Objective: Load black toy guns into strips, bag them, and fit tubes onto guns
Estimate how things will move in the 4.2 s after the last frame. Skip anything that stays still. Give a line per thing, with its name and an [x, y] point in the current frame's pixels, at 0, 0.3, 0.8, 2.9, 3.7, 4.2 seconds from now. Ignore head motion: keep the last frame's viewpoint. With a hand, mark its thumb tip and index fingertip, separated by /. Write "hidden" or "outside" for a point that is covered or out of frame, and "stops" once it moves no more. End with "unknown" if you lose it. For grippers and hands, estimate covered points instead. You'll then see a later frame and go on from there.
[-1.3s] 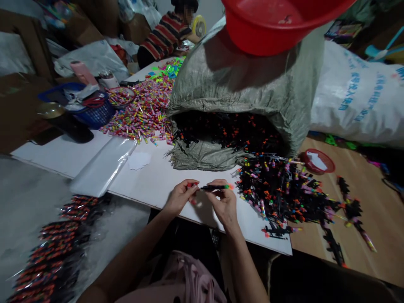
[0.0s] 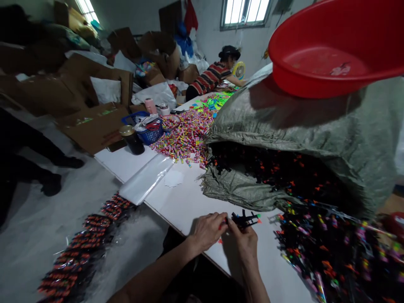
black toy gun with green and orange tips: [244, 221] [282, 217] hidden hidden hidden hidden
small pink tube: [223, 225] [253, 212] hidden hidden hidden hidden
handful of pink tubes: hidden hidden hidden [214, 213] [215, 219] [223, 232]
black toy gun with blue and orange tips: hidden hidden hidden [249, 220] [242, 228] [248, 227]
small bunch of black toy guns: hidden hidden [222, 164] [225, 199] stops
left hand: [224, 226]/[226, 215] [212, 195]/[214, 186] [199, 162]/[197, 158] [224, 216]/[222, 211] [222, 221]/[222, 216] [221, 225]/[229, 222]
right hand: [227, 217]/[228, 217] [266, 214]/[268, 220] [223, 171]/[223, 159] [232, 217]/[235, 214] [228, 223]/[227, 222] [229, 218]/[229, 223]

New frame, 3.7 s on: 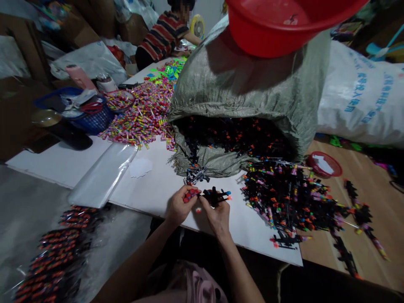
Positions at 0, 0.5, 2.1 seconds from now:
handful of pink tubes: [190, 195] [199, 204] [192, 199]

